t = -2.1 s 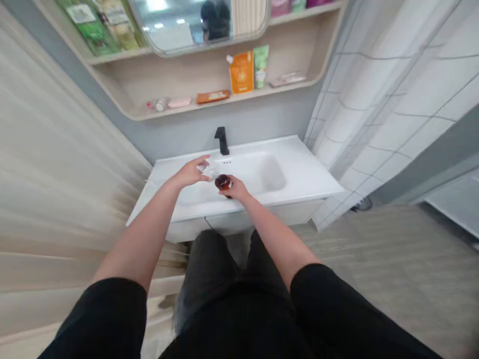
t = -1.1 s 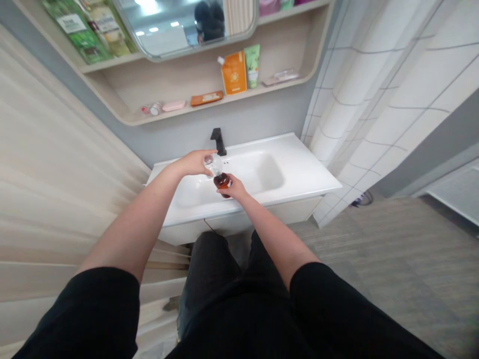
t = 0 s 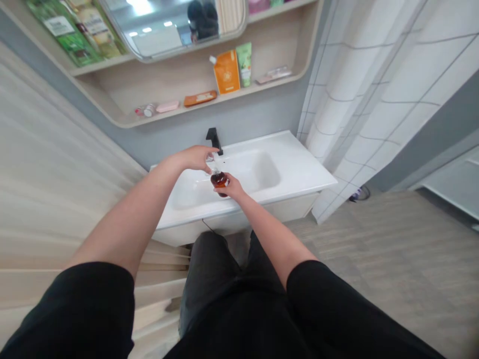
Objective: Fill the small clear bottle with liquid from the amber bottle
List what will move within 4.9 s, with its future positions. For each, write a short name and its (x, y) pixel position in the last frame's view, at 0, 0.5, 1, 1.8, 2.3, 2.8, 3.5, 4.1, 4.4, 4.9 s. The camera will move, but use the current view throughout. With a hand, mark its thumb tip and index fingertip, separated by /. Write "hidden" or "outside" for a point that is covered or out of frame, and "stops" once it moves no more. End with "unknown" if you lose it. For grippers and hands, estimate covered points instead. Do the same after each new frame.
amber bottle: (220, 182) (220, 183) (220, 183) (238, 170) (296, 158) stops
small clear bottle: (214, 162) (214, 162) (206, 164) (193, 188) (198, 189) (199, 188) (225, 188) (223, 190) stops
white pump top with tube: hidden hidden hidden (154, 211) (154, 211) (154, 211) (154, 211) (170, 207) (200, 191) (217, 187)
left hand: (212, 174)/(220, 152) (210, 174)/(220, 152) (209, 175)/(210, 154) (202, 191)/(192, 188) (203, 195)/(194, 184) (203, 195)/(196, 186) (187, 202)/(184, 193) (174, 208)/(170, 203) (205, 193)/(205, 189) (220, 190)/(216, 188)
right hand: (214, 190)/(219, 176) (214, 190)/(219, 176) (214, 190)/(219, 176) (231, 175)/(239, 166) (287, 160)/(299, 152) (293, 161)/(300, 156) (222, 199)/(225, 186) (221, 200)/(224, 186) stops

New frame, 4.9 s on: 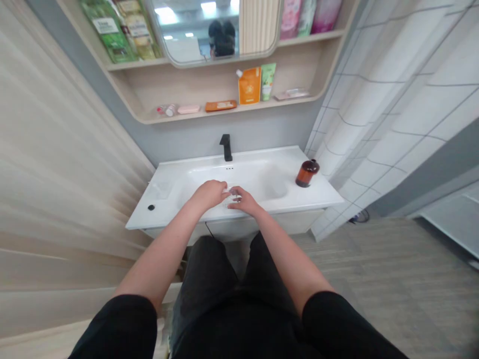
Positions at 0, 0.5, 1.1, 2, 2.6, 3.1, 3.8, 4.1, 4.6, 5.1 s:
small clear bottle: (234, 198) (233, 200) (231, 198) (231, 197) (232, 198) (230, 199) (224, 202) (167, 201) (158, 197) (157, 195)
white pump top with tube: (227, 191) (229, 198) (227, 190) (228, 192) (229, 192) (228, 191) (220, 196) (166, 198) (155, 192) (153, 188)
left hand: (230, 195)/(226, 192) (227, 202)/(236, 199) (234, 197)/(234, 184) (230, 199)/(227, 182) (231, 198)/(229, 180) (233, 196)/(229, 183) (228, 199)/(223, 189) (179, 196)/(171, 189) (164, 194)/(157, 190) (163, 194)/(153, 188)
right hand: (227, 207)/(230, 192) (228, 208)/(231, 195) (228, 208)/(230, 193) (229, 208)/(230, 194) (230, 207)/(230, 193) (230, 208)/(231, 196) (227, 210)/(225, 196) (230, 195)/(229, 193) stops

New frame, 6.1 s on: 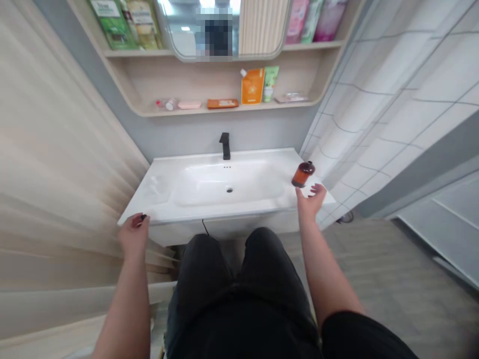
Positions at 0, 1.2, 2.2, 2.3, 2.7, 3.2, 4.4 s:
amber bottle: (303, 175) (246, 225) (242, 235) (242, 236) (236, 234) (234, 236) (132, 205)
black screw cap: (143, 216) (239, 211) (239, 234) (238, 235) (231, 232) (231, 227) (119, 195)
left hand: (148, 216)/(143, 214) (240, 211)/(237, 204) (236, 226)/(238, 207) (236, 229)/(237, 210) (241, 232)/(235, 213) (242, 239)/(236, 215) (130, 202)/(114, 199)
right hand: (297, 188)/(314, 183) (236, 241)/(242, 211) (231, 251)/(240, 218) (230, 253)/(239, 219) (227, 253)/(236, 219) (227, 250)/(233, 221) (259, 193)/(260, 192)

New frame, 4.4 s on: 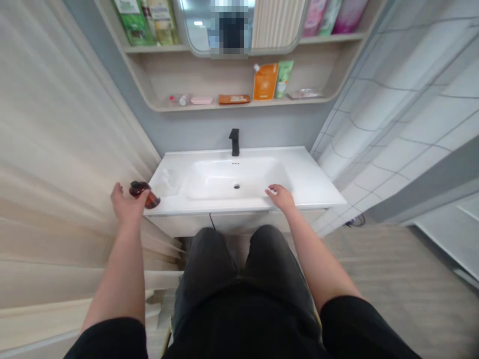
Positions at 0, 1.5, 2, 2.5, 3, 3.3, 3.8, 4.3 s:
small clear bottle: (171, 183) (235, 216) (239, 229) (236, 235) (242, 235) (241, 233) (247, 219) (300, 184)
white pump top with tube: (166, 176) (229, 210) (232, 221) (229, 229) (235, 223) (231, 220) (222, 211) (174, 199)
left hand: (144, 193)/(130, 189) (234, 211)/(235, 204) (244, 223)/(240, 214) (242, 234)/(240, 200) (238, 231)/(241, 208) (237, 223)/(234, 213) (225, 215)/(223, 208) (176, 201)/(172, 200)
right hand: (266, 191)/(267, 190) (228, 234)/(231, 201) (235, 242)/(231, 216) (233, 246)/(230, 220) (236, 245)/(235, 213) (236, 245)/(237, 219) (242, 233)/(242, 210) (294, 187)/(308, 181)

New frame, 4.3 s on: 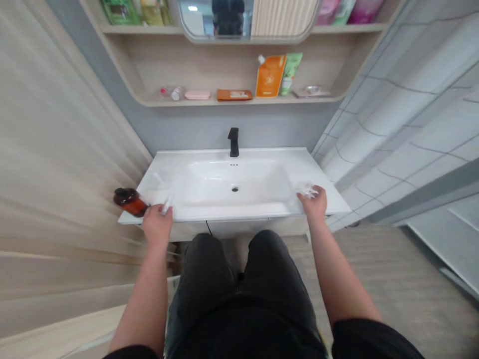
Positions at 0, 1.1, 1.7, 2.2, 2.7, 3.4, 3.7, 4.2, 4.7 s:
amber bottle: (132, 202) (132, 202) (208, 226) (244, 249) (245, 251) (244, 253) (244, 249) stops
black screw cap: (119, 193) (119, 194) (201, 218) (245, 251) (242, 247) (241, 252) (156, 220) (129, 216) (131, 216)
left hand: (169, 208)/(165, 207) (141, 200)/(111, 192) (219, 231)/(203, 205) (240, 250)/(251, 238) (252, 242)/(244, 237) (246, 254)/(246, 248) (163, 220)/(157, 212) (138, 214)/(131, 213) (139, 215)/(128, 212)
right hand: (298, 193)/(312, 187) (300, 186)/(323, 181) (219, 265)/(227, 214) (237, 271)/(237, 237) (234, 271)/(233, 242) (232, 269)/(237, 240) (236, 267)/(241, 238) stops

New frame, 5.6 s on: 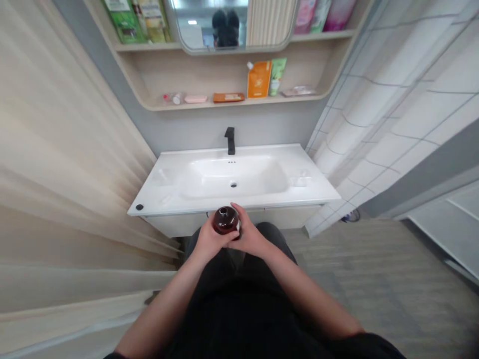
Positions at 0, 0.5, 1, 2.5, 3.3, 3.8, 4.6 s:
amber bottle: (226, 221) (202, 185) (209, 176) (221, 183) stops
small clear bottle: (301, 178) (309, 178) (275, 173) (236, 184) stops
left hand: (237, 232)/(227, 213) (212, 190)/(202, 178) (217, 181)/(207, 171) (223, 189)/(220, 178) (220, 187)/(221, 175) stops
right hand: (224, 247)/(232, 205) (298, 179)/(318, 170) (269, 180)/(278, 168) (235, 194)/(235, 179) stops

